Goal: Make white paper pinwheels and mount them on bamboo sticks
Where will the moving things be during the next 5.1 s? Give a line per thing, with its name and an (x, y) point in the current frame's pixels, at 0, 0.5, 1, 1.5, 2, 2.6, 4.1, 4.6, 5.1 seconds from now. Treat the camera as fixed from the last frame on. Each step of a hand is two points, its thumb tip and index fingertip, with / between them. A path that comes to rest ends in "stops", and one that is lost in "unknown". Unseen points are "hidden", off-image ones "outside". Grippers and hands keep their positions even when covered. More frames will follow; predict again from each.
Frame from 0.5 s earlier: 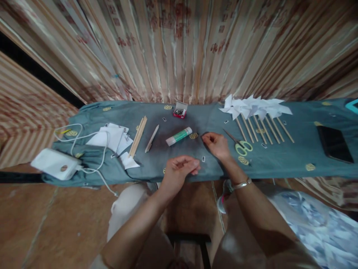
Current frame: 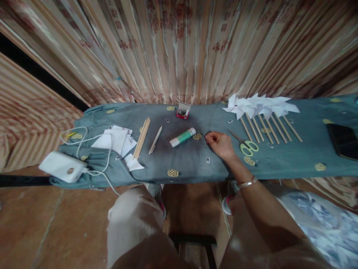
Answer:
white paper square: (116, 140) (116, 140) (116, 140) (116, 140) (120, 135) (120, 135) (124, 137) stops

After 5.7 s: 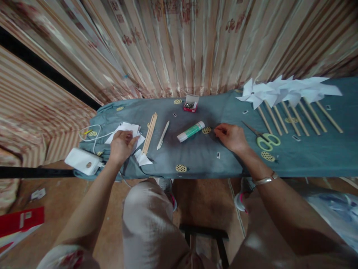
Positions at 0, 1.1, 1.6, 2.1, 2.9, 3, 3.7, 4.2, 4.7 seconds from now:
white paper square: (129, 129) (129, 132) (135, 138) (229, 142) (242, 135) (243, 134) (240, 137) (231, 147) (231, 148)
left hand: (138, 137)/(133, 134) (131, 136)/(130, 137) (129, 134)/(129, 135) (210, 141)/(202, 142) (215, 141)/(208, 142) (215, 140)/(209, 140) (227, 158)/(233, 155) (210, 156)/(213, 154) (212, 158)/(214, 152)
right hand: (216, 131)/(213, 132) (216, 131)/(214, 132) (216, 131)/(213, 132) (227, 133)/(222, 132) (218, 164)/(221, 146) (223, 159)/(225, 142) (236, 155)/(227, 151) (232, 164)/(227, 164) (231, 158)/(228, 160)

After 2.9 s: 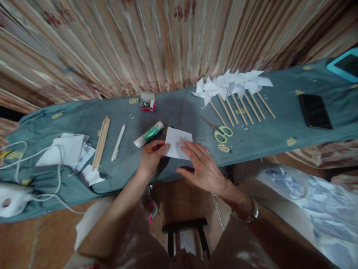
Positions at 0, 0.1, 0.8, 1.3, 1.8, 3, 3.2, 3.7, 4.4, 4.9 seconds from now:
white paper square: (178, 143) (179, 142) (179, 144) (178, 153) (178, 154) (177, 153) (178, 153) (177, 154) (178, 156) (176, 158)
left hand: (172, 145)/(167, 145) (171, 144)/(167, 144) (183, 162)/(188, 158) (171, 160)/(174, 157) (172, 163)/(173, 155) (179, 173)/(185, 160) (182, 178)/(186, 162) (183, 180)/(185, 162) (180, 180)/(183, 163) (170, 180)/(173, 163)
right hand: (178, 167)/(178, 148) (181, 162)/(182, 144) (191, 157)/(183, 154) (192, 164)/(187, 165) (190, 159)/(188, 161) (190, 156)/(188, 151) (190, 156)/(188, 151) (189, 156)/(187, 151) (189, 161)/(187, 150) (195, 160)/(194, 149)

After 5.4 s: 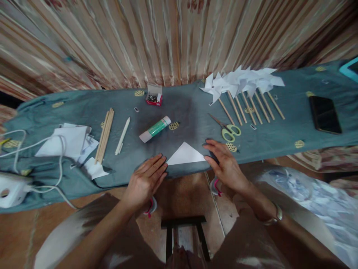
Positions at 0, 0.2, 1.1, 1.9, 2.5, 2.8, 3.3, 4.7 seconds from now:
white paper square: (186, 155) (186, 154) (191, 148) (190, 150) (186, 152) (185, 153) (184, 148) (187, 148)
left hand: (165, 173)/(168, 166) (165, 171)/(168, 162) (180, 154)/(189, 152) (182, 162)/(185, 161) (176, 163)/(179, 161) (175, 161)/(178, 149) (184, 170)/(194, 157) (187, 172)/(191, 154)
right hand: (206, 157)/(202, 148) (207, 155)/(202, 148) (204, 156)/(194, 156) (205, 156)/(197, 152) (199, 157)/(197, 160) (197, 154)/(196, 154) (195, 152)/(194, 147) (194, 152)/(194, 144)

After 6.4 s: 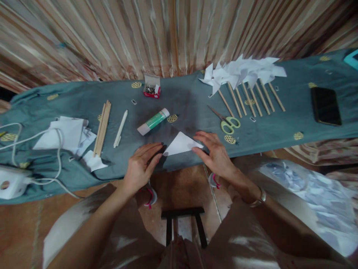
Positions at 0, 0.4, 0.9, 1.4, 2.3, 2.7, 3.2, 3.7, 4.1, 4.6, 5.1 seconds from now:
white paper square: (182, 144) (179, 139) (178, 132) (173, 120) (156, 101) (165, 106) (167, 108) (167, 108) (166, 107) (168, 108) (169, 109)
green-handled scissors: (225, 122) (225, 122) (225, 122) (223, 120) (194, 134) (187, 139) stops
left hand: (160, 155)/(163, 149) (166, 138)/(166, 132) (179, 137)/(175, 139) (171, 121)/(168, 121) (153, 103)/(152, 102) (161, 108)/(159, 108) (162, 109)/(161, 109) (162, 109)/(161, 110) (162, 110)/(161, 110) (164, 111)/(162, 112) (165, 111)/(163, 112)
right hand: (195, 147)/(193, 142) (195, 142)/(191, 142) (202, 128)/(194, 123) (232, 128)/(228, 123) (194, 141)/(185, 135) (188, 147)/(179, 143) (186, 147)/(178, 145) (184, 149)/(178, 145) stops

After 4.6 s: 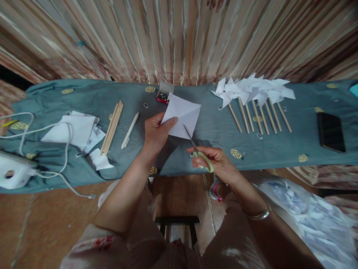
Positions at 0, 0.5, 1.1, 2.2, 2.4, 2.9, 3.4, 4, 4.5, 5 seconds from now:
white paper square: (182, 117) (183, 118) (184, 119) (184, 119) (184, 120) (175, 113) (196, 139) (202, 128) (195, 127) (179, 116)
green-handled scissors: (196, 150) (196, 151) (197, 151) (197, 151) (197, 151) (205, 149) (234, 128) (227, 127) (222, 129) (208, 142)
left hand: (178, 119)/(175, 120) (178, 119)/(176, 120) (180, 121)/(178, 121) (180, 122)/(178, 121) (180, 121)/(178, 121) (173, 115)/(170, 114) (194, 138)/(191, 137) (192, 125)/(186, 116) (198, 134)/(192, 134) (185, 122)/(179, 121)
right hand: (193, 161)/(188, 153) (192, 161)/(188, 153) (192, 161)/(188, 154) (192, 161)/(189, 154) (192, 160)/(188, 154) (201, 157)/(197, 152) (216, 137)/(222, 126) (213, 134)/(217, 125) (205, 133)/(211, 127) (203, 145)/(197, 145)

